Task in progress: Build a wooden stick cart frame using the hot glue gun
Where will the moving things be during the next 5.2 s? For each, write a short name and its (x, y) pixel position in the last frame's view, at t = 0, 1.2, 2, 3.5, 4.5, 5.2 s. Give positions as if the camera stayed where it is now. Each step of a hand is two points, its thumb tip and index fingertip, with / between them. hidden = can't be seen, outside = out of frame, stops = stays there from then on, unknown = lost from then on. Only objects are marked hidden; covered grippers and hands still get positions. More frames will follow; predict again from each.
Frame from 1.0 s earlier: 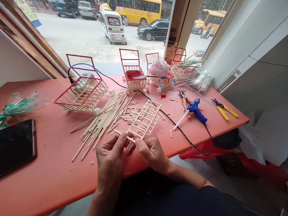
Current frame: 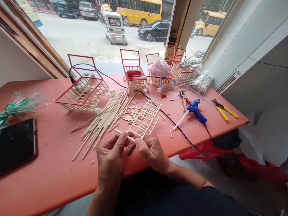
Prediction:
wooden stick cart frame: (144, 121) (145, 121) (144, 121) (144, 124) (139, 135) (138, 135)
left hand: (129, 131)/(132, 136) (129, 132)/(130, 138) (129, 132)/(130, 138) (126, 135)/(126, 145) (125, 156)/(125, 154) (108, 113)/(108, 114)
right hand: (134, 138)/(125, 160) (133, 138)/(126, 160) (133, 139)/(126, 160) (157, 112)/(155, 112) (152, 118)/(151, 118) (156, 116)/(153, 114)

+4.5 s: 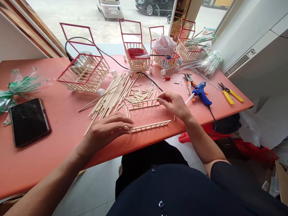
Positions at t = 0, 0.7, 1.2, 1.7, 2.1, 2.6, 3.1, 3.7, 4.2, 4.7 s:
left hand: (133, 132)/(133, 130) (114, 92)/(114, 93) (125, 111)/(127, 108) (120, 110)/(122, 114) (122, 109)/(124, 103) (119, 107)/(123, 105) (104, 98)/(107, 103) (115, 99)/(117, 101) (125, 82)/(125, 86) (149, 92)/(148, 96)
right hand: (157, 100)/(156, 100) (162, 96)/(159, 95) (155, 113)/(151, 111) (162, 123)/(158, 111) (171, 121)/(161, 113) (179, 108)/(169, 107) (185, 102)/(181, 115) (184, 107)/(178, 117) (166, 96)/(168, 98) (166, 97)/(166, 98)

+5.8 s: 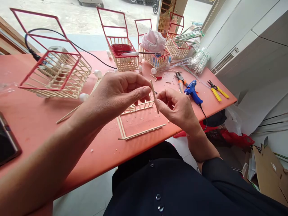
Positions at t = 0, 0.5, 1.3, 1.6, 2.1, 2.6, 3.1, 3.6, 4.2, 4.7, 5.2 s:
short wooden stick: (154, 97) (146, 97) (143, 93) (143, 93) (148, 92) stops
blue hot glue gun: (192, 91) (192, 91) (192, 90) (200, 85) (199, 92) (196, 89) (193, 90) stops
left hand: (154, 89)/(153, 93) (158, 92)/(147, 98) (154, 92)/(145, 95) (154, 89)/(148, 96) (157, 94)/(153, 95) (156, 97)/(152, 96) (157, 98)/(150, 96) (155, 97)/(151, 95) (154, 97)/(149, 95) (156, 97)/(151, 94) (158, 98)/(151, 96)
right hand: (154, 100)/(157, 106) (158, 99)/(159, 105) (193, 97)/(194, 93) (197, 91)/(199, 89) (212, 94)/(187, 107) (206, 91)/(185, 108) (203, 92)/(187, 109) (201, 93)/(189, 110) stops

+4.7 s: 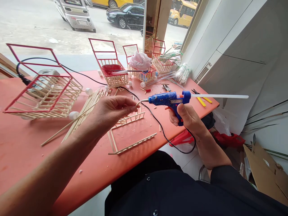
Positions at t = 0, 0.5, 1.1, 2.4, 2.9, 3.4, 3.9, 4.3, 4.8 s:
short wooden stick: (136, 106) (137, 106) (135, 111) (131, 106) (136, 109) (149, 119) (157, 130) (165, 130) (161, 140)
blue hot glue gun: (171, 101) (170, 102) (172, 103) (179, 97) (180, 100) stops
left hand: (142, 108)/(138, 107) (144, 109)/(139, 108) (144, 110)/(140, 109) (140, 105)/(135, 105) (139, 107)/(136, 107) (157, 117)/(149, 117) (162, 127)/(153, 122) (112, 160)/(101, 147) (114, 152)/(110, 156)
right hand: (179, 103)/(174, 118) (178, 103)/(174, 118) (175, 107)/(172, 119) (177, 102)/(180, 98) (179, 104)/(181, 99) (158, 117)/(152, 114) (157, 133)/(153, 129) (163, 129)/(164, 129) (160, 141)/(162, 141)

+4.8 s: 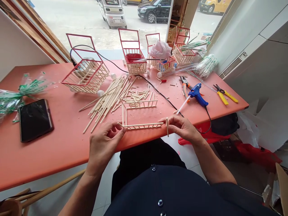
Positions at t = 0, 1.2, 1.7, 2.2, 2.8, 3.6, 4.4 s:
wooden stick cart frame: (140, 115) (134, 114) (134, 114) (136, 116) (139, 113) (142, 111) (142, 111)
short wooden stick: (167, 127) (154, 129) (151, 135) (139, 141) (141, 132) stops
left hand: (125, 127)/(121, 130) (118, 103)/(119, 106) (117, 106)/(117, 105) (130, 135)/(126, 132) (131, 135)/(131, 134) stops
right hand: (166, 127)/(168, 128) (154, 132)/(156, 133) (149, 139)/(150, 139) (141, 142)/(142, 143) (145, 129)/(145, 133) stops

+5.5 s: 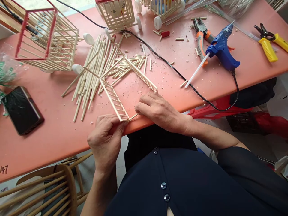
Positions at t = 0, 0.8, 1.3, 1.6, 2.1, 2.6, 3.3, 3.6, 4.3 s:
right hand: (140, 108)/(141, 114) (139, 109)/(141, 113) (139, 109)/(140, 114) (139, 108)/(140, 115) (139, 109)/(140, 113) (138, 109)/(140, 114) (137, 111)/(138, 114) stops

